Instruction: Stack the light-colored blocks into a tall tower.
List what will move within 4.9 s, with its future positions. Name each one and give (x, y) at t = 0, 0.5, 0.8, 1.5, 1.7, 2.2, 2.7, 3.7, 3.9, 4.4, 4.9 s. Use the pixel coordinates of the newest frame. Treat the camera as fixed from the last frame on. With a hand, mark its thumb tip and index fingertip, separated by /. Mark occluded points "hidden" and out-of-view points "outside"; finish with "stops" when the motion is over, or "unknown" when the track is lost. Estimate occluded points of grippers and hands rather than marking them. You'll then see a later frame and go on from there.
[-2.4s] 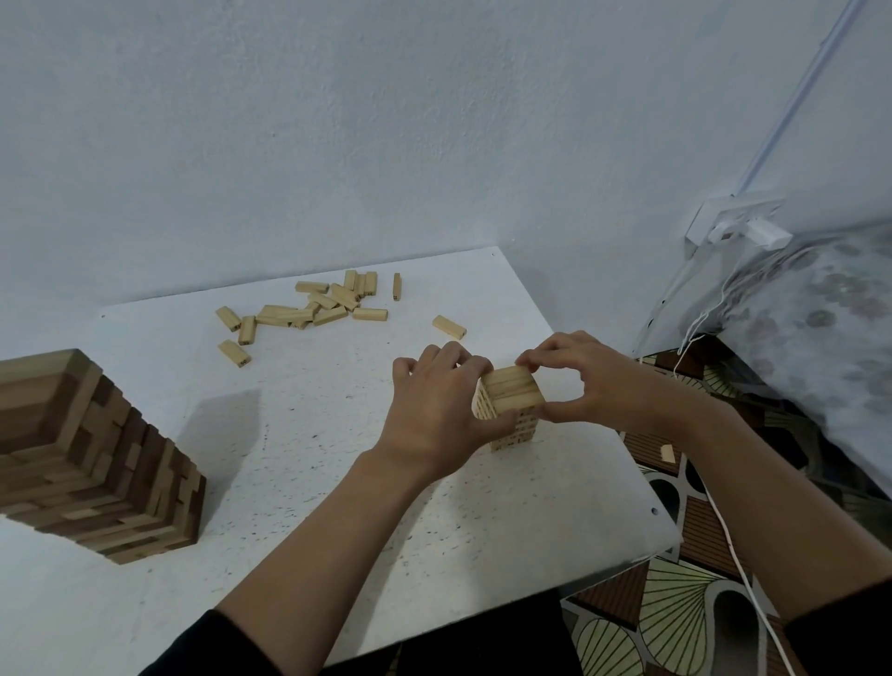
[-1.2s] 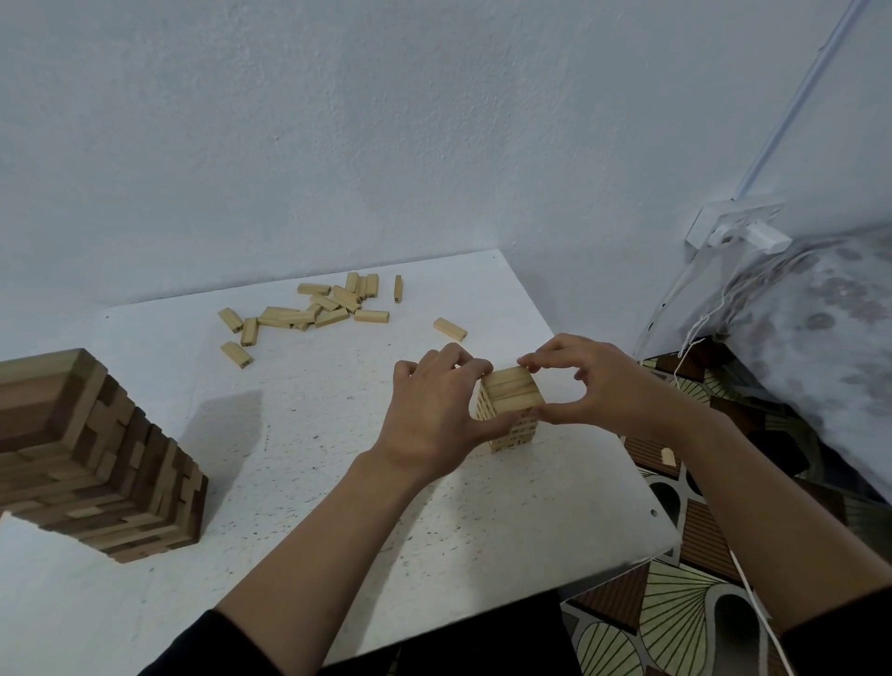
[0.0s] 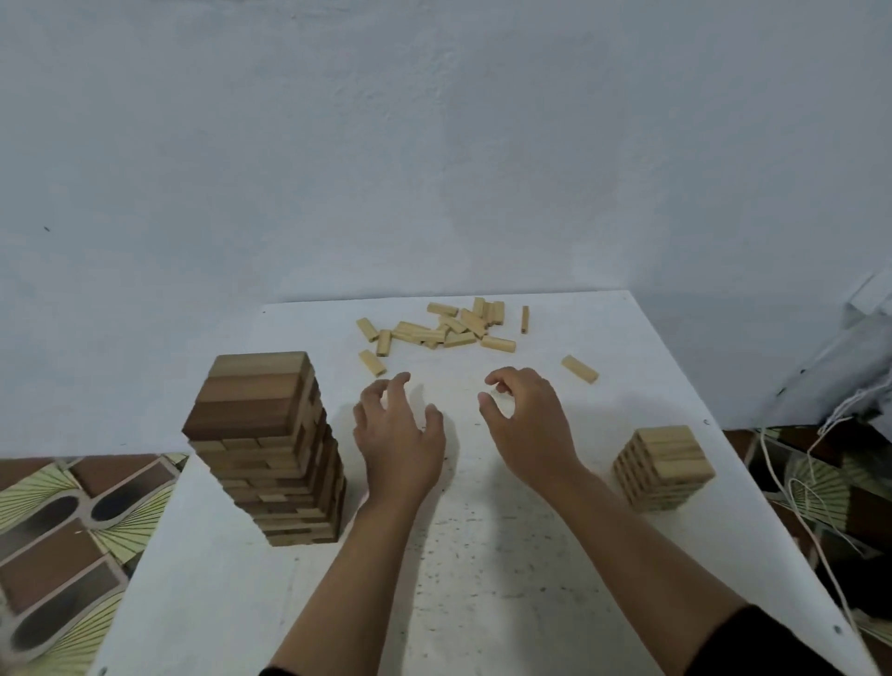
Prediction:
light wooden block: (372, 362) (378, 358) (403, 381) (420, 435) (419, 435) (419, 436) (417, 435) (442, 494) (443, 509) (448, 519) (448, 522)
light wooden block: (459, 339) (454, 338) (451, 346) (447, 450) (447, 453) (447, 453) (446, 451) (459, 504) (461, 519) stops
light wooden block: (499, 343) (499, 343) (499, 343) (499, 343) (499, 343) (487, 341) (491, 382) (474, 508) (477, 520) stops
left hand: (428, 404)/(408, 375) (434, 390)/(394, 357) (446, 425)/(419, 394) (447, 482)/(437, 446) (449, 490)/(436, 451) (447, 489)/(436, 449) (448, 486)/(441, 446) (458, 552)/(463, 518) (453, 563)/(461, 525) (465, 544)/(456, 490) (465, 550)/(457, 494)
right hand: (483, 393)/(486, 381) (465, 360)/(460, 336) (459, 362)/(453, 343) (482, 453)/(449, 445) (483, 407)/(467, 388) (493, 365)/(494, 342) (494, 406)/(494, 389) (485, 534)/(471, 515) (482, 542)/(475, 512) (465, 552)/(462, 499) (467, 549)/(459, 499)

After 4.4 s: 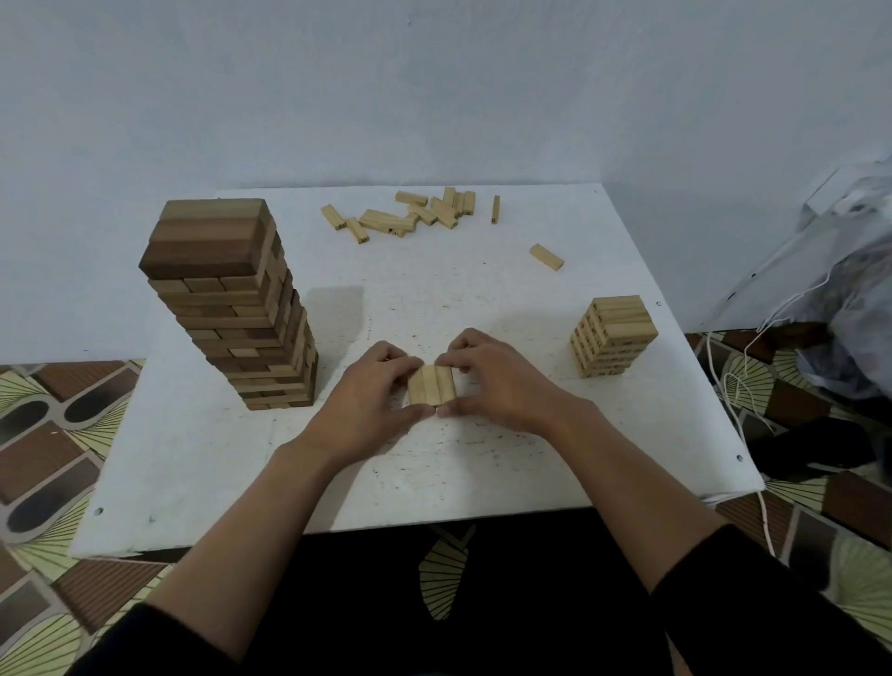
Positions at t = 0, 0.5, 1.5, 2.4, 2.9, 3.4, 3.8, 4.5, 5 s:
light wooden block: (417, 386) (416, 388) (509, 319) (614, 306) stops
light wooden block: (431, 385) (431, 387) (529, 319) (632, 304) (625, 311) stops
light wooden block: (446, 383) (446, 385) (547, 319) (648, 303) (641, 310) stops
left hand: (432, 405)/(424, 361) (432, 410)/(424, 365) (533, 353)/(519, 300) (656, 321)/(622, 279) (645, 327)/(614, 284) (645, 329)/(613, 283) (649, 330)/(615, 279) (636, 320)/(612, 276) (438, 263)/(438, 274)
right hand: (432, 410)/(429, 369) (434, 408)/(427, 369) (535, 351)/(522, 288) (644, 323)/(621, 278) (637, 329)/(614, 284) (637, 331)/(614, 282) (641, 338)/(618, 272) (658, 288)/(651, 287) (541, 251)/(545, 259)

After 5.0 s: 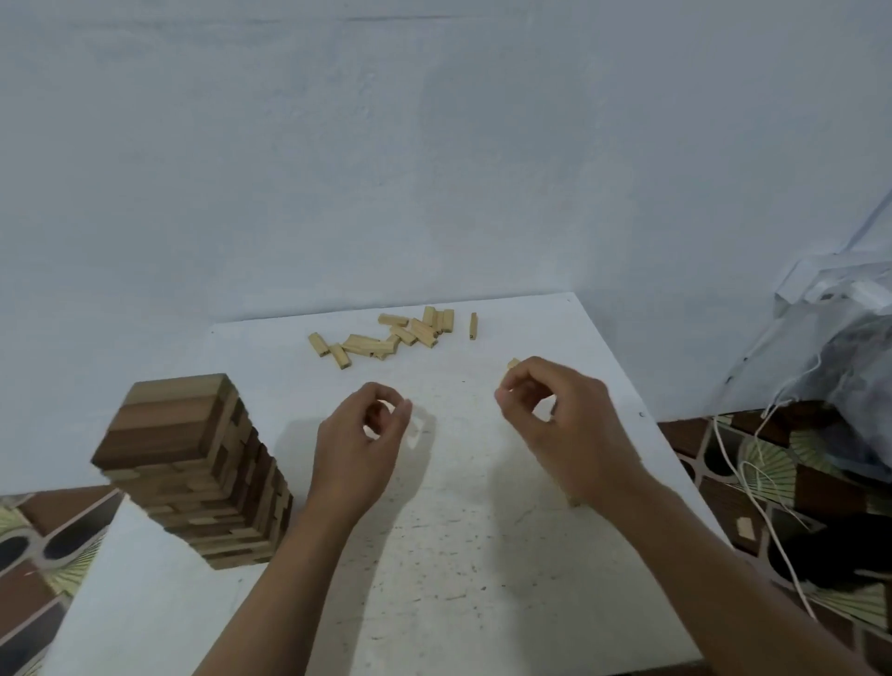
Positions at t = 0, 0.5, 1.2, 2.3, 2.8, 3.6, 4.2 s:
light wooden block: (340, 355) (340, 355) (350, 358) (346, 369) (341, 373) (372, 461) (389, 535)
light wooden block: (364, 342) (364, 342) (364, 342) (364, 342) (365, 356) (394, 471) (404, 544)
light wooden block: (357, 348) (357, 348) (357, 348) (368, 369) (375, 377) (408, 480) (419, 553)
left hand: (406, 402)/(406, 414) (379, 396)/(363, 370) (380, 393)/(361, 364) (377, 400)/(353, 375) (362, 410)/(355, 385) (378, 503)/(388, 478) (409, 578)/(396, 548)
right hand: (502, 393)/(506, 401) (416, 388)/(414, 373) (379, 352)/(368, 340) (375, 357)/(371, 362) (374, 359)/(364, 351) (402, 467)/(389, 470) (411, 536)/(407, 515)

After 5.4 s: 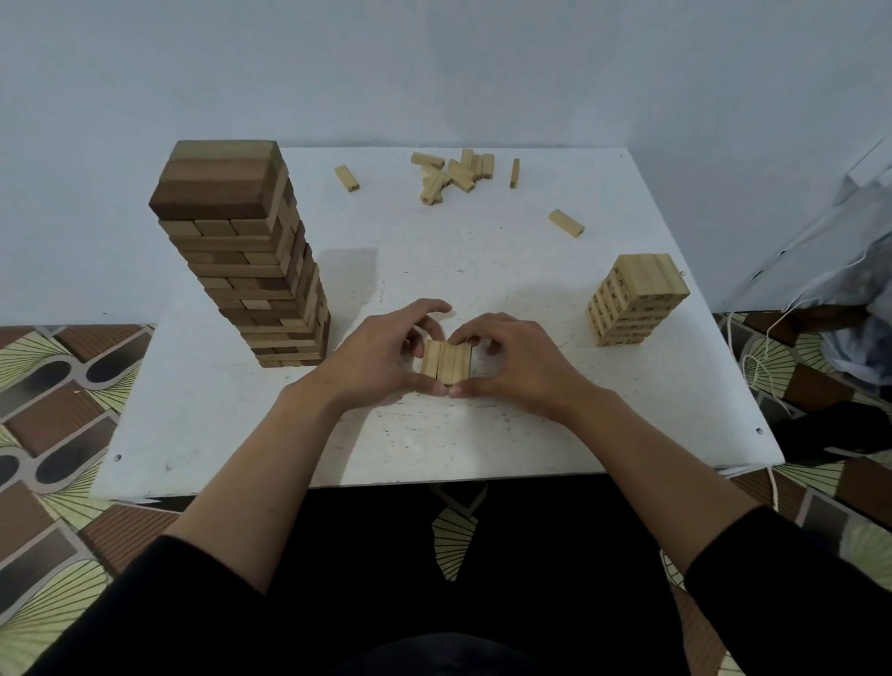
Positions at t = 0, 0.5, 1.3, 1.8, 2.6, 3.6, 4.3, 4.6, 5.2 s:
light wooden block: (431, 358) (430, 360) (452, 354) (447, 350) stops
light wooden block: (461, 364) (460, 365) (448, 377) stops
left hand: (449, 394)/(455, 311) (442, 386)/(431, 310) (439, 383)/(454, 317) (436, 389)/(411, 333) (428, 381)/(416, 343) (425, 380)/(416, 343) (422, 382)/(414, 345) (424, 381)/(415, 344) (429, 389)/(414, 325)
right hand: (446, 390)/(448, 342) (460, 371)/(463, 321) (440, 384)/(461, 328) (461, 388)/(492, 329) (461, 378)/(472, 337) (460, 377)/(471, 340) (458, 380)/(472, 337) (458, 381)/(473, 337) (448, 386)/(483, 315)

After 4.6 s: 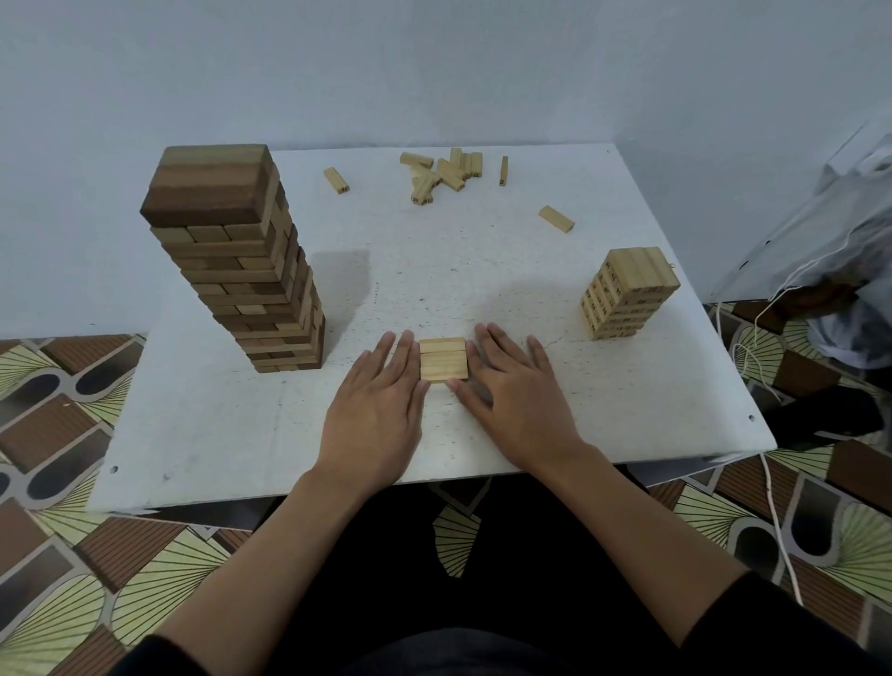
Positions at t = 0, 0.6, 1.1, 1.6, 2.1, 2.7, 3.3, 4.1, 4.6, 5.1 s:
light wooden block: (443, 344) (443, 344) (444, 344) (442, 345) (445, 351) (534, 251) (655, 235) (641, 249) stops
light wooden block: (443, 358) (443, 359) (444, 360) (442, 359) (445, 365) (537, 270) (659, 251) (646, 263) stops
light wooden block: (445, 374) (444, 373) (444, 374) (443, 375) (446, 379) (539, 289) (663, 267) (650, 276) stops
left hand: (422, 380)/(411, 344) (427, 387)/(409, 325) (438, 389)/(431, 323) (435, 383)/(435, 324) (442, 390)/(430, 351) (530, 301)/(524, 251) (658, 275)/(642, 232) (649, 281)/(626, 239) stops
right hand: (456, 379)/(469, 335) (446, 384)/(478, 312) (445, 380)/(454, 321) (446, 378)/(451, 328) (450, 381)/(452, 341) (545, 296)/(540, 242) (673, 274)/(659, 227) (661, 283)/(644, 236) (670, 283)/(648, 230) (673, 282)/(651, 232)

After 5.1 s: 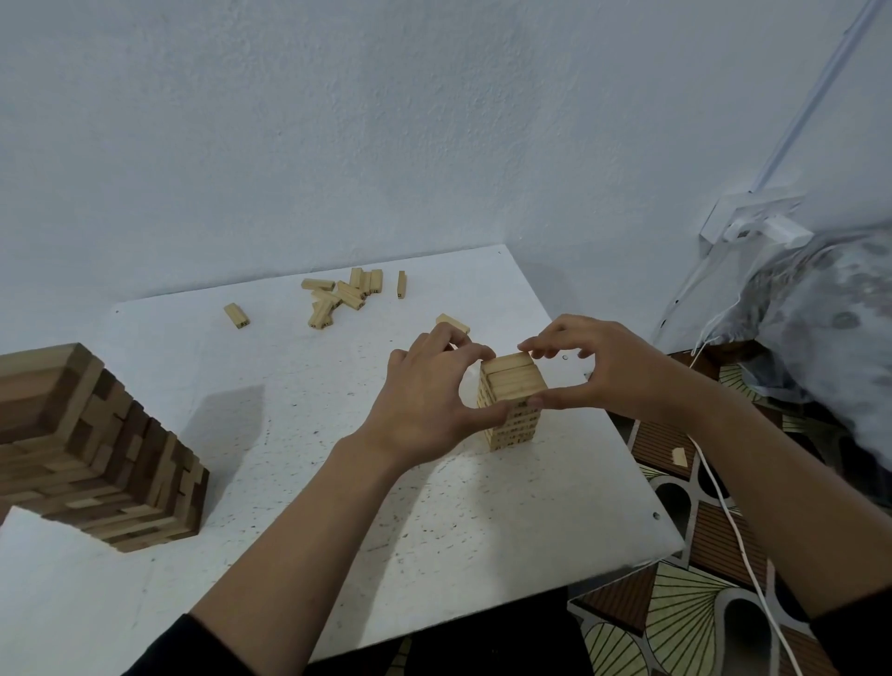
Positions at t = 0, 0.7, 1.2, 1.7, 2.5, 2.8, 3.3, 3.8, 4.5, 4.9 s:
left hand: (514, 400)/(493, 349) (502, 394)/(489, 337) (460, 394)/(451, 355) (500, 408)/(473, 357) (520, 438)/(489, 373) (517, 437)/(490, 375) (501, 407)/(474, 353) (507, 410)/(479, 354) (507, 406)/(475, 353) (504, 403)/(477, 350)
right hand: (534, 399)/(515, 345) (543, 369)/(525, 340) (570, 368)/(545, 352) (563, 396)/(532, 366) (556, 391)/(527, 364) (548, 390)/(523, 365) (546, 382)/(524, 352) (541, 385)/(529, 354) stops

